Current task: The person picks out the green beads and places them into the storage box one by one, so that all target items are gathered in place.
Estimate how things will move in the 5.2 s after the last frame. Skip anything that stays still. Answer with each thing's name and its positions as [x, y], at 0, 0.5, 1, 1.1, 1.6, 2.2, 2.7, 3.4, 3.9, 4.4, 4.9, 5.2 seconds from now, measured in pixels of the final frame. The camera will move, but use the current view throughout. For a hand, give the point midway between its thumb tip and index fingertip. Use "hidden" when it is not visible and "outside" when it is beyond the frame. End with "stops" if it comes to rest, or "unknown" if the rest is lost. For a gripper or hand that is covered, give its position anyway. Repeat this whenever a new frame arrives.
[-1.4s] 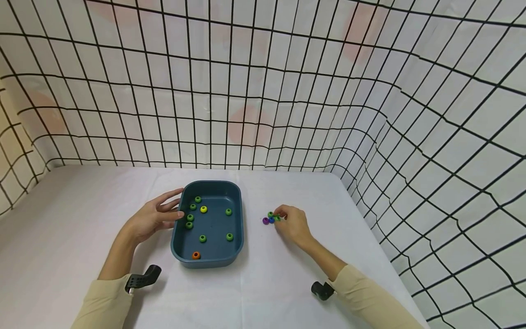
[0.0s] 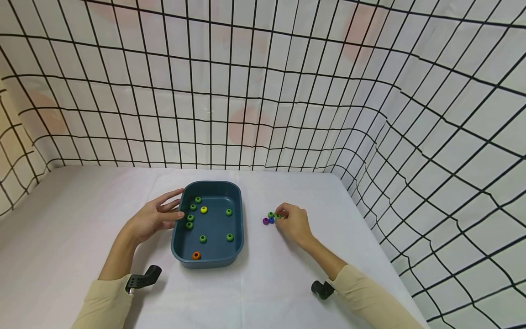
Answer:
green bead: [278, 218] [265, 208] [248, 206] [246, 208] [238, 212] [187, 257] stops
right hand: [279, 217] [267, 208] [251, 207] [248, 208] [240, 212] [239, 212] [240, 211] [253, 210] [265, 212] [275, 218] stops

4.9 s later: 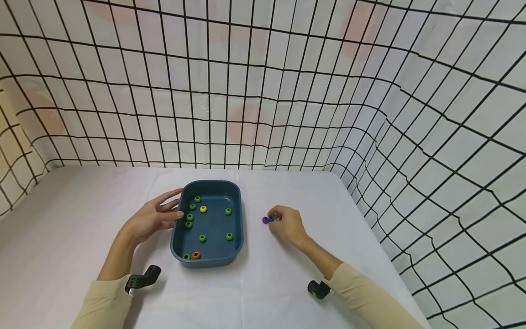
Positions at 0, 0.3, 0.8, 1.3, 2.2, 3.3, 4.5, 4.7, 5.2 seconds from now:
blue bead: [271, 219] [271, 220] [272, 220] [272, 220] [264, 208] [239, 203] [192, 216] stops
right hand: [274, 220] [274, 220] [275, 221] [275, 220] [267, 207] [241, 203] [240, 206] [240, 206] [249, 205]

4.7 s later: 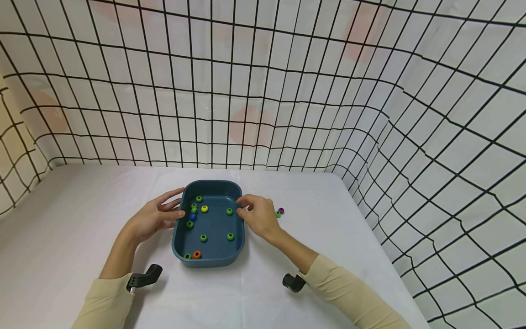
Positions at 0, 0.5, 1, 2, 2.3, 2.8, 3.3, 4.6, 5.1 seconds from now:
purple bead: hidden hidden hidden [266, 220] [267, 219] [266, 219] [262, 213] [237, 210] [238, 213]
right hand: [242, 206] [251, 205] [263, 209] [272, 219] [270, 220] [269, 220] [265, 213] [239, 211] [241, 213]

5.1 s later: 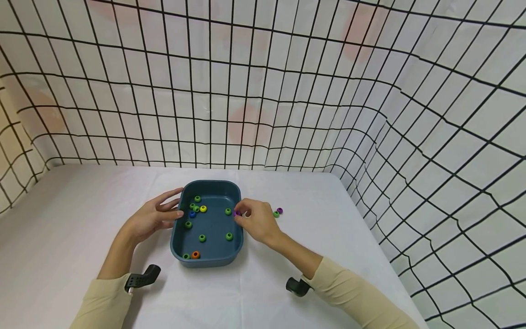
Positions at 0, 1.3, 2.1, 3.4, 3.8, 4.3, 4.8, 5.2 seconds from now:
purple bead: [237, 213] [187, 233] stops
green bead: [276, 214] hidden hidden [277, 215] [278, 216] [274, 211] [255, 205] [245, 207]
right hand: [239, 213] [245, 211] [268, 210] [279, 216] [280, 217] [277, 213] [257, 205] [248, 207]

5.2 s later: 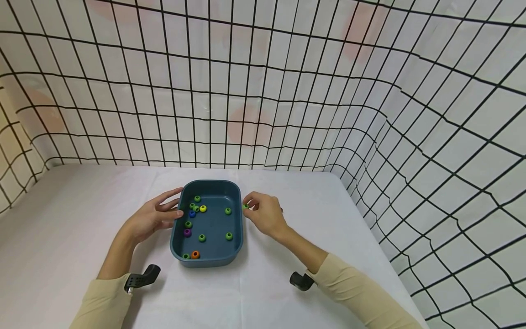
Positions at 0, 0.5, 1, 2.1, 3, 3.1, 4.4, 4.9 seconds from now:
green bead: [245, 207] [239, 212] [238, 212] [223, 227] stops
green bead: hidden hidden hidden hidden [270, 213] [269, 213] [254, 203] [242, 204]
right hand: [248, 207] [241, 212] [240, 212] [256, 205] [273, 212] [273, 213] [256, 203] [244, 204]

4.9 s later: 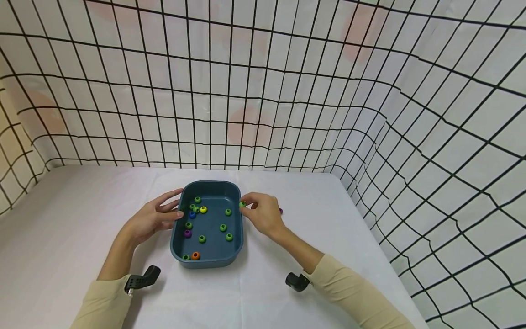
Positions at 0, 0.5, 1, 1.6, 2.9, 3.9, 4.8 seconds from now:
green bead: [242, 205] [236, 210] [236, 211] [226, 221] stops
right hand: [244, 204] [238, 210] [239, 211] [240, 209] [280, 199] [282, 210] [281, 210]

